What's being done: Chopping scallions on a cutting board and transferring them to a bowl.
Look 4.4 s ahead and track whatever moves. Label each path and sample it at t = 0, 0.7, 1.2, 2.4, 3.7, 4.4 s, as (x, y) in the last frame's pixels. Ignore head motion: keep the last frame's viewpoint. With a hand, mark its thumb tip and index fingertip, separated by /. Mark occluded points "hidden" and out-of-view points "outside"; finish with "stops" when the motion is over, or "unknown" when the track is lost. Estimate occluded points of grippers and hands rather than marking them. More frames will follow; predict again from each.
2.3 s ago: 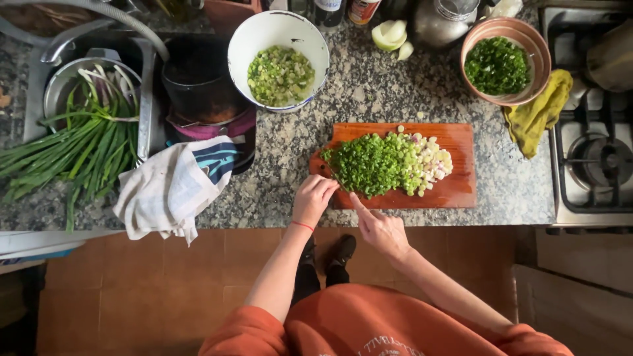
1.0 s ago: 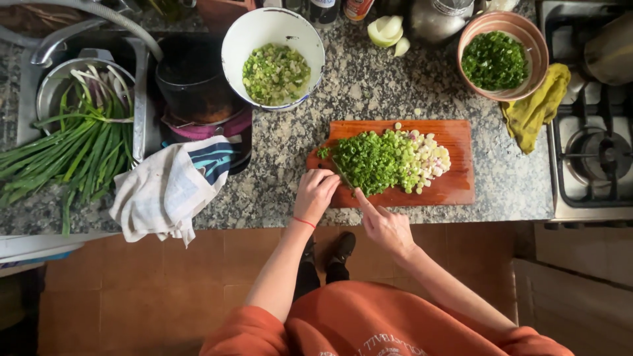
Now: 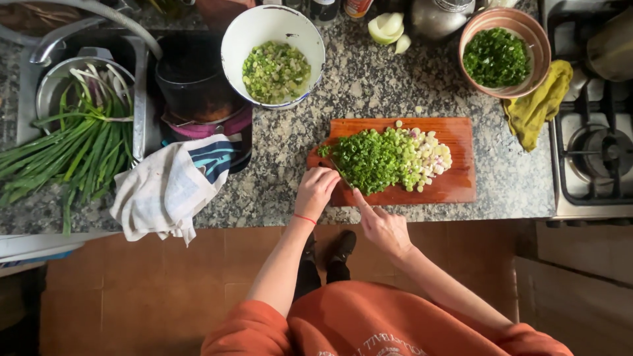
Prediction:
right hand: (365, 214)/(357, 189) (363, 214)/(357, 187) (362, 215)/(356, 187) (362, 212)/(356, 186) (362, 216)/(354, 190) (354, 205)/(347, 181)

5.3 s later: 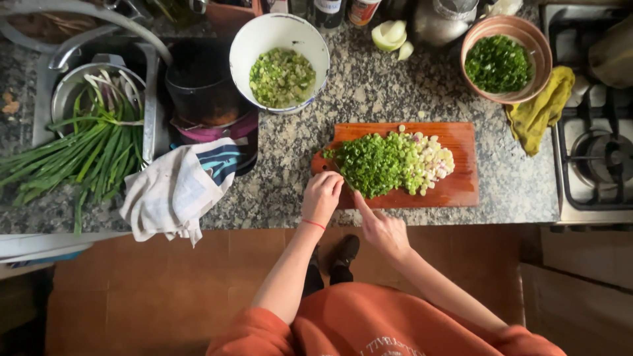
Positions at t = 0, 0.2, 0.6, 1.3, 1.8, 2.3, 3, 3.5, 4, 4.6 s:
black-handled knife: (349, 185) (362, 190) (350, 189) (355, 190) (348, 187) (349, 187) (346, 185) (353, 190) (351, 192) (345, 184)
right hand: (366, 218)/(358, 192) (378, 223)/(370, 196) (367, 221)/(359, 194) (371, 222)/(365, 195) (364, 218)/(358, 193) (364, 216)/(357, 191) (362, 216)/(354, 191) (370, 222)/(363, 195) (367, 221)/(360, 195) (360, 215)/(353, 190)

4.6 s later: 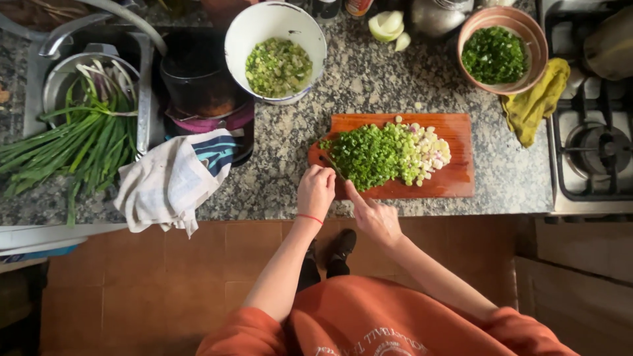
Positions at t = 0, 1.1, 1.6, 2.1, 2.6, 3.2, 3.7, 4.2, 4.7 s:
black-handled knife: (342, 176) (351, 178) (347, 177) (346, 180) (376, 173) (398, 171) (413, 173) (429, 183) (442, 174)
left hand: (332, 174)/(332, 176) (339, 176)/(335, 170) (333, 170)/(332, 166) (333, 169)/(330, 166) (331, 154)/(333, 152) (311, 135)/(312, 137) (375, 157)/(384, 152) (405, 209)/(434, 178) (416, 201)/(444, 154)
right hand: (357, 207)/(350, 182) (368, 212)/(361, 185) (363, 210)/(356, 184) (361, 211)/(354, 184) (393, 208)/(387, 178) (410, 205)/(407, 178) (424, 201)/(426, 179) (441, 200)/(431, 185) (451, 204)/(449, 178)

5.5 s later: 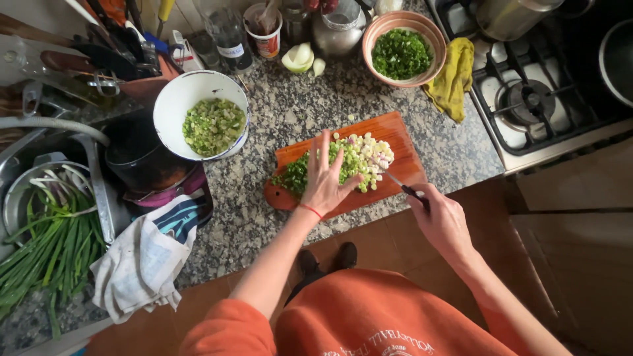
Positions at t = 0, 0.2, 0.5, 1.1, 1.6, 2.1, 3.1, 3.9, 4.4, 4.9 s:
black-handled knife: (400, 184) (380, 181) (376, 180) (414, 178) (428, 178) (428, 150) (420, 190) (367, 163) (288, 132) (242, 107)
wooden cutting board: (349, 164) (349, 164) (349, 164) (349, 164) (349, 164) (349, 164) (345, 194) (285, 197) (216, 174) (219, 178)
pile of chopped scallions: (342, 163) (342, 163) (342, 163) (342, 163) (342, 163) (342, 163) (331, 192) (268, 199) (200, 177) (192, 186)
left hand: (352, 174)/(332, 136) (317, 155)/(363, 147) (301, 147)/(348, 159) (357, 114)/(357, 118) (363, 118)/(371, 120) (352, 178)/(353, 165) (336, 249)/(343, 247) (290, 243)/(296, 238) (227, 215)/(234, 208) (226, 217)/(235, 207)
right hand: (410, 199)/(414, 189) (399, 202)/(399, 194) (395, 202)/(396, 194) (433, 201)/(434, 195) (443, 199)/(446, 192) (435, 169)/(439, 166) (424, 210)/(425, 210) (383, 188)/(382, 180) (303, 105)/(292, 103) (255, 85)/(247, 84)

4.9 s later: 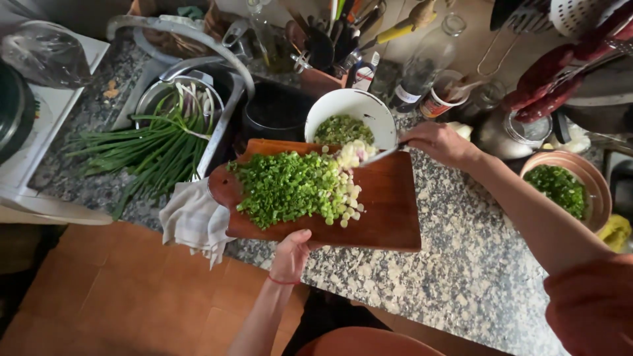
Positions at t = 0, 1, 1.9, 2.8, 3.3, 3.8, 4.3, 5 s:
black-handled knife: (384, 154) (385, 184) (378, 211) (380, 135) (378, 202) (380, 160) (389, 151) (339, 138)
wooden cutting board: (321, 195) (331, 191) (334, 190) (340, 199) (358, 201) (363, 208) (365, 207) (379, 215)
pile of chopped scallions: (297, 186) (303, 182) (305, 177) (302, 180) (322, 174) (322, 173) (321, 170) (338, 170)
left hand: (305, 233)/(318, 229) (313, 227)/(327, 223) (317, 226)/(328, 224) (322, 232)/(332, 228) (335, 226)/(343, 226) (336, 232)/(344, 231) (339, 227)/(348, 226) (353, 229)/(363, 220)
right hand: (410, 146)/(403, 140) (414, 180)/(403, 170) (410, 207)/(399, 197) (404, 141)/(399, 131) (413, 206)/(399, 193) (408, 162)/(398, 151) (421, 163)/(409, 148) (370, 137)/(358, 132)

